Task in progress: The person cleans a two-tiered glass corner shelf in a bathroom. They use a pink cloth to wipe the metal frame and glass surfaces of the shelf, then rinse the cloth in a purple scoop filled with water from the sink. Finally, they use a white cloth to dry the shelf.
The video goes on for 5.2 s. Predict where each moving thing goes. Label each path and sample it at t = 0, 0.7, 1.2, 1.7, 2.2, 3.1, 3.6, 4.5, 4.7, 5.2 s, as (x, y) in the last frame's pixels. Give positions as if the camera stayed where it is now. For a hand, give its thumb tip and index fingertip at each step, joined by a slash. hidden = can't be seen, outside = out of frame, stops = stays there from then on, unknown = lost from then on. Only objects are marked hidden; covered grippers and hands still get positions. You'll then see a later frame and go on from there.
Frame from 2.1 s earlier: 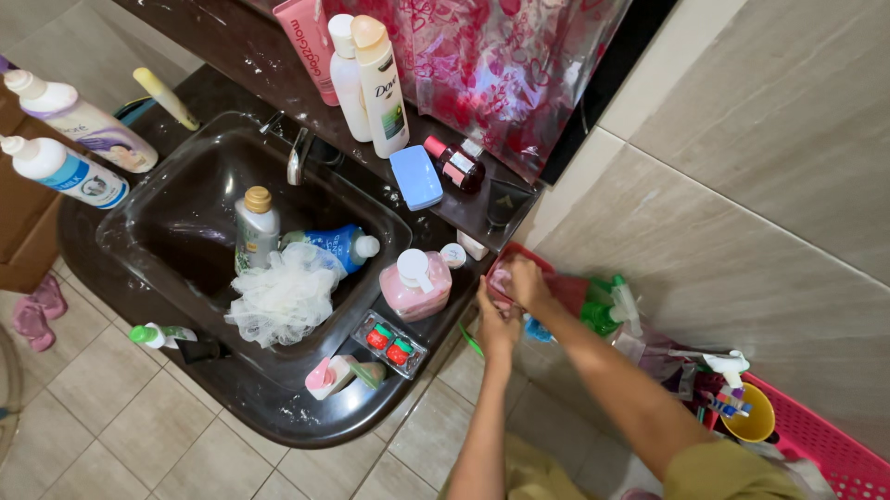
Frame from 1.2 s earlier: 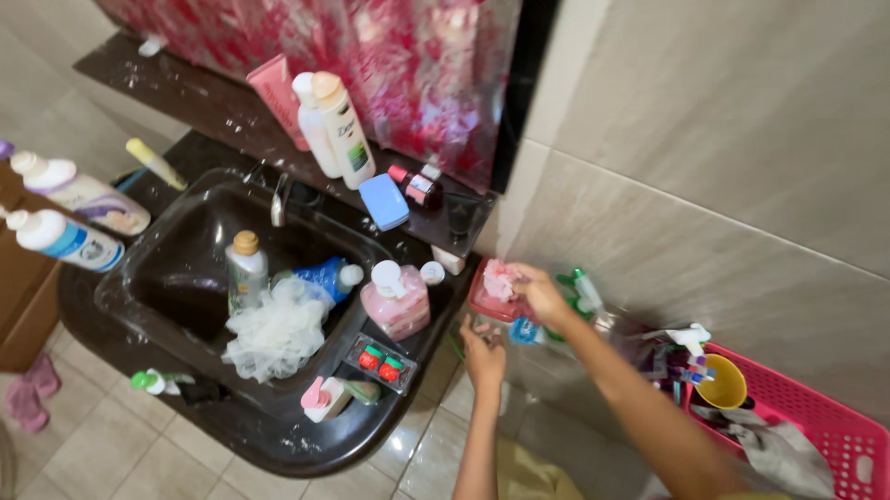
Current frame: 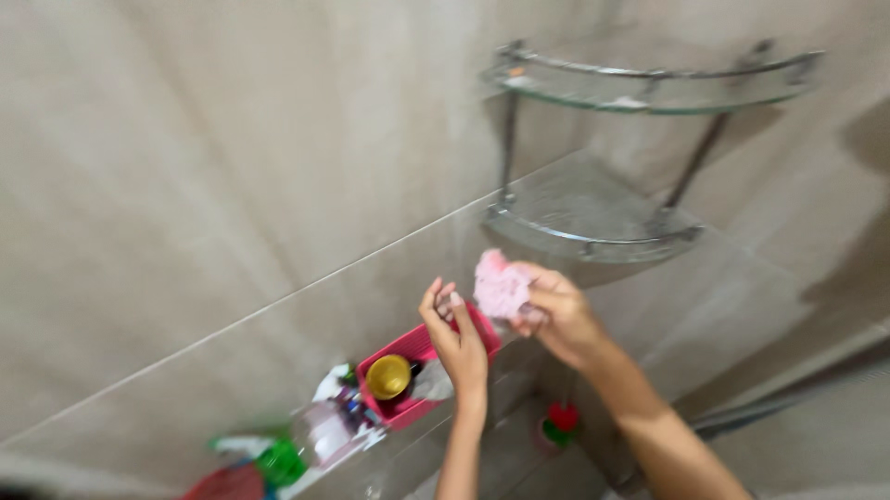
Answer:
pink cloth: (501, 286) (698, 46) (693, 70) (659, 61) (614, 57) (580, 41) (603, 40) (649, 51) (618, 36) (593, 79)
left hand: (456, 300)/(438, 282) (636, 101)/(622, 79) (627, 106)/(623, 96) (618, 106)/(621, 102) (618, 101)/(617, 90) stops
right hand: (523, 284)/(502, 270) (709, 41)/(698, 36) (703, 63)/(710, 62) (668, 47)/(667, 41) (621, 54)/(613, 53) (583, 48)/(568, 45) (611, 38)/(595, 40) (655, 51)/(654, 51) (625, 46)/(619, 45) (629, 75)/(605, 74)

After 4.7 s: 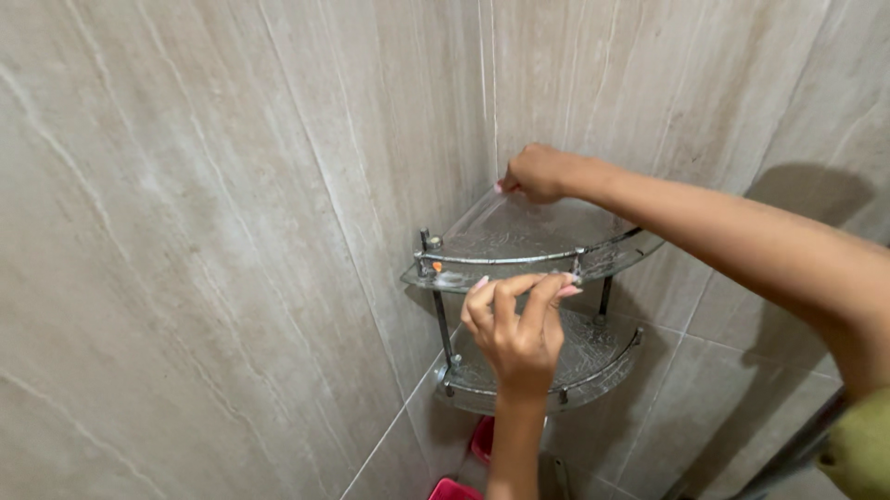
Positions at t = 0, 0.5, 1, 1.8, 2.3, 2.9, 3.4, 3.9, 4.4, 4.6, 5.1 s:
pink cloth: (502, 187) (505, 241) (519, 253) (548, 254) (628, 200) (686, 253) (640, 278) (678, 314) (652, 428) (685, 282) (688, 253)
left hand: (561, 284)/(560, 277) (561, 287)/(561, 282) (566, 289)/(570, 283) (567, 291)/(565, 287) (581, 290)/(571, 281) (569, 302)/(567, 280) (555, 306)/(550, 291) (522, 441)/(513, 402) outside outside (510, 444)/(473, 406)
right hand: (512, 195)/(504, 193) (536, 232)/(514, 235) (534, 261)/(500, 263) (561, 250)/(539, 257) (636, 197)/(616, 203) (659, 267)/(652, 249) (621, 287)/(628, 278) (676, 307)/(680, 283) (671, 423)/(657, 391) (667, 273)/(673, 246) (451, 270)/(446, 264)

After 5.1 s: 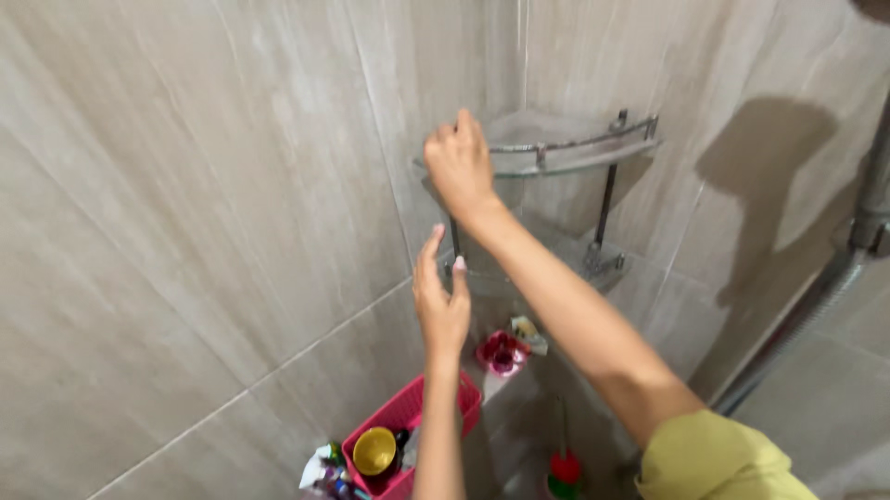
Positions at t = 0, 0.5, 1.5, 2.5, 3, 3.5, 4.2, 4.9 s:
pink cloth: (603, 134) (620, 125) (332, 439) outside outside outside outside outside
left hand: (459, 261)/(437, 230) (509, 219)/(479, 174) outside outside outside outside outside outside
right hand: (447, 150)/(444, 146) (633, 125)/(612, 111) (351, 429)/(329, 417) outside outside outside outside outside

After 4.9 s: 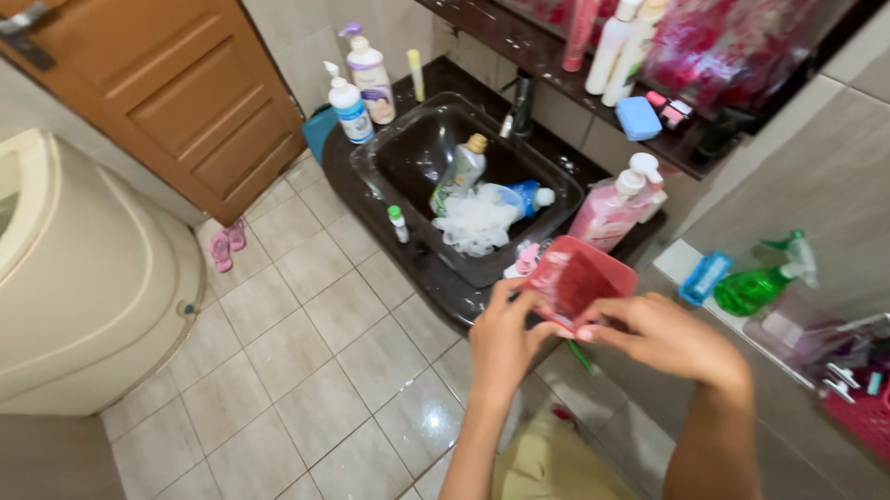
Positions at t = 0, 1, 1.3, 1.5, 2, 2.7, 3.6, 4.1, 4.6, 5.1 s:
pink cloth: (548, 282) (340, 109) (358, 89) (382, 105) (420, 143) (366, 97) stops
small red plastic container: (577, 285) (360, 114) (377, 102) (398, 120) (435, 159) (389, 120) stops
left hand: (566, 329)/(539, 312) (377, 167)/(360, 158) (391, 146)/(378, 142) (409, 155)/(398, 151) (436, 195)/(432, 188) (410, 159)/(415, 148) (196, 129)/(185, 118) outside outside outside
right hand: (581, 336)/(582, 330) (392, 167)/(386, 156) (407, 152)/(404, 149) (426, 169)/(426, 169) (450, 211)/(453, 212) (429, 166)/(442, 154) (226, 115)/(223, 90) (32, 152)/(20, 134) outside outside

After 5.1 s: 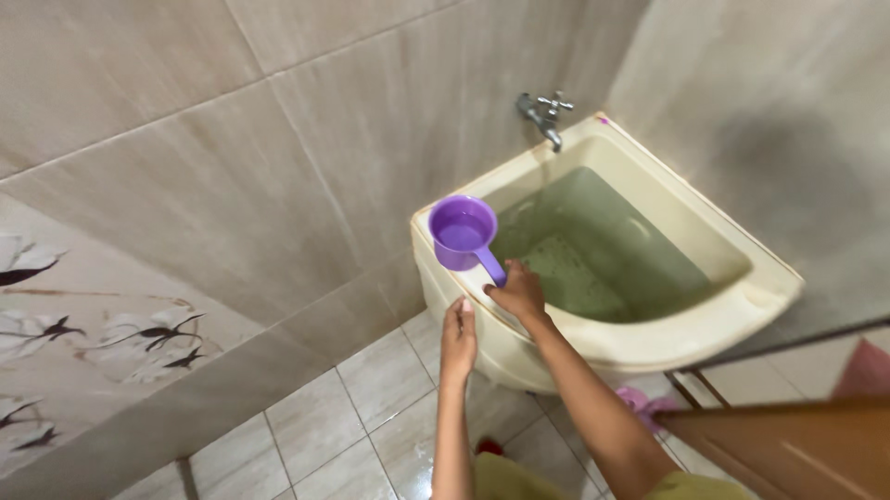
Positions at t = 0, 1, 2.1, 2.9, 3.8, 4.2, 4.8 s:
purple water scoop: (463, 232) (673, 263) outside hidden hidden hidden hidden
left hand: (467, 306)/(462, 297) (634, 271)/(611, 272) outside outside outside unknown
right hand: (483, 287)/(507, 263) (675, 316)/(682, 312) outside outside outside outside outside

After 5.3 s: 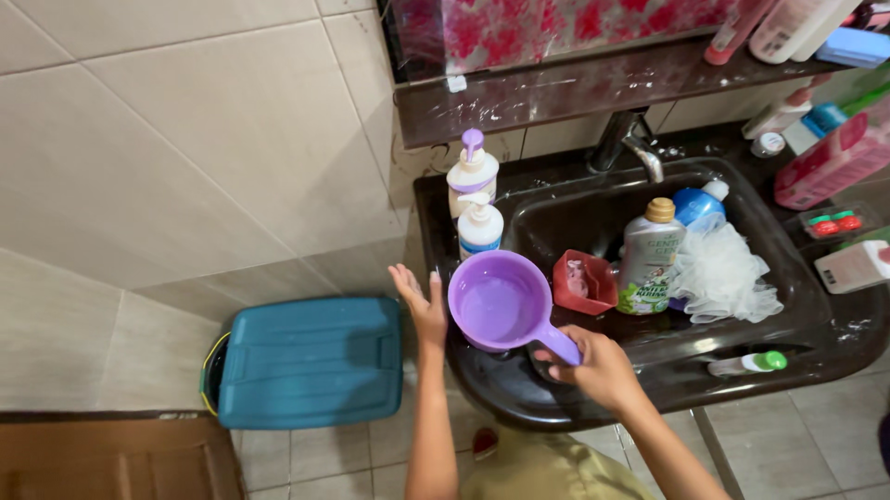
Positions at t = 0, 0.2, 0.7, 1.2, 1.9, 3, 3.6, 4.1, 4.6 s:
pink cloth: (574, 276) (574, 276) (574, 276) (546, 257) (557, 250) (585, 263) stops
purple water scoop: (499, 300) (492, 299) (479, 285) stops
left hand: (437, 276)/(394, 262) (433, 285)/(409, 270) (415, 299)/(406, 283) (424, 272)/(410, 257) (418, 276)/(400, 261) (465, 291)/(467, 292) (464, 288)/(466, 291) (470, 293)/(465, 283) (467, 299)/(474, 290)
right hand: (554, 374)/(544, 344) (547, 366)/(538, 339) (559, 310)/(550, 300) (535, 269)/(533, 252) (557, 252)/(560, 245) (481, 296)/(483, 291) (478, 292)/(478, 288) (478, 305)/(480, 296) (511, 265)/(533, 269)

